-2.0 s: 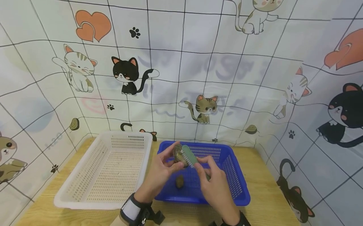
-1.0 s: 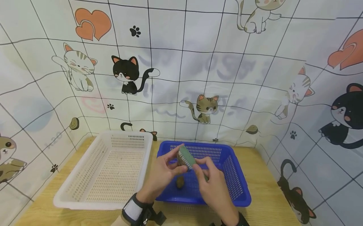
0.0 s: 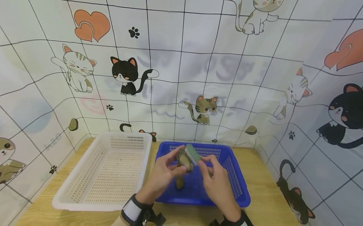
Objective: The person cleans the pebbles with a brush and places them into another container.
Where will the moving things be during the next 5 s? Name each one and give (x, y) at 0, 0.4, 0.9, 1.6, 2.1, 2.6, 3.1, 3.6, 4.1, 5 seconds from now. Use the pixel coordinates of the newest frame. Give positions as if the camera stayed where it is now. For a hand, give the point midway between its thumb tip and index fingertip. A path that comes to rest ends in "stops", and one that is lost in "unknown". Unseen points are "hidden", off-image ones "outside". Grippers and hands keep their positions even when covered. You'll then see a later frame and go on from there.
green scrub brush: (196, 159) (193, 161) (195, 160) (197, 159) (194, 161) (197, 159) (191, 163) (196, 160) (192, 162) (190, 164)
large gray-green pebble: (185, 161) (184, 163) (181, 157) (188, 165) (180, 157) (189, 166) (179, 160) (184, 161) (186, 167) (183, 168)
left hand: (187, 157) (188, 158) (184, 154) (191, 162) (185, 155) (192, 163) (186, 157) (188, 158) (191, 162) (190, 163)
right hand: (201, 161) (198, 163) (200, 163) (202, 161) (198, 164) (202, 162) (196, 166) (201, 162) (197, 165) (195, 166)

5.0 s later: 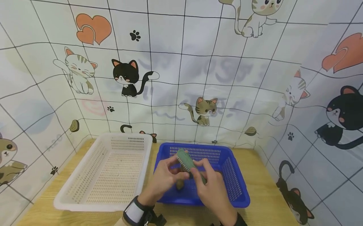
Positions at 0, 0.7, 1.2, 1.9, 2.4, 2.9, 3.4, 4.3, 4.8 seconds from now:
green scrub brush: (190, 164) (190, 164) (198, 159) (197, 160) (206, 164) (206, 167) (204, 166) (206, 162) (206, 162)
large gray-green pebble: (183, 169) (180, 160) (187, 165) (187, 166) (176, 162) (150, 155) (133, 145) (135, 158) (135, 161)
left hand: (190, 163) (186, 157) (190, 161) (189, 163) (178, 160) (155, 153) (139, 144) (139, 161) (139, 160)
right hand: (194, 167) (196, 167) (202, 162) (201, 163) (212, 166) (213, 168) (211, 167) (212, 164) (212, 163)

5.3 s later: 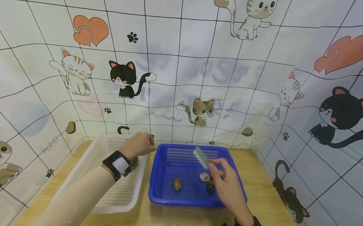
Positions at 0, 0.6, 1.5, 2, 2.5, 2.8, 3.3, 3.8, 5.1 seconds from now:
green scrub brush: (205, 161) (210, 159) (213, 158) (213, 158) (214, 158) (214, 158) (212, 158) (208, 156) (195, 159)
small brown oval pebble: (178, 185) (178, 185) hidden hidden hidden (190, 158) (190, 155) (187, 155) (187, 162)
left hand: (156, 148) (189, 173) (183, 184) (183, 184) (186, 180) (193, 165) (195, 157) (189, 154) (190, 161)
right hand: (211, 163) (217, 161) (219, 160) (219, 159) (220, 160) (220, 159) (219, 160) (213, 158) (199, 161)

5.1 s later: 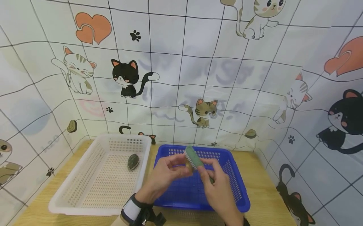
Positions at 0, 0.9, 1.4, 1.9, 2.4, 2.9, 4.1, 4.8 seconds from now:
small brown oval pebble: (189, 165) (190, 166) (187, 164) (183, 162) (190, 168) (182, 157) hidden hidden
left hand: (192, 164) (191, 163) (190, 163) (187, 158) (191, 165) (184, 156) (190, 163) (190, 164)

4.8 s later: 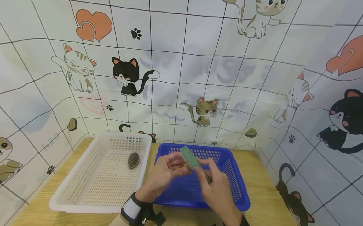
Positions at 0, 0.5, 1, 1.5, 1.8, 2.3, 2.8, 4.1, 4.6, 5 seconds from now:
left hand: (191, 162) (185, 156) (186, 157) (188, 162) (184, 155) (188, 161) (189, 164) (189, 162) (187, 160) (190, 162)

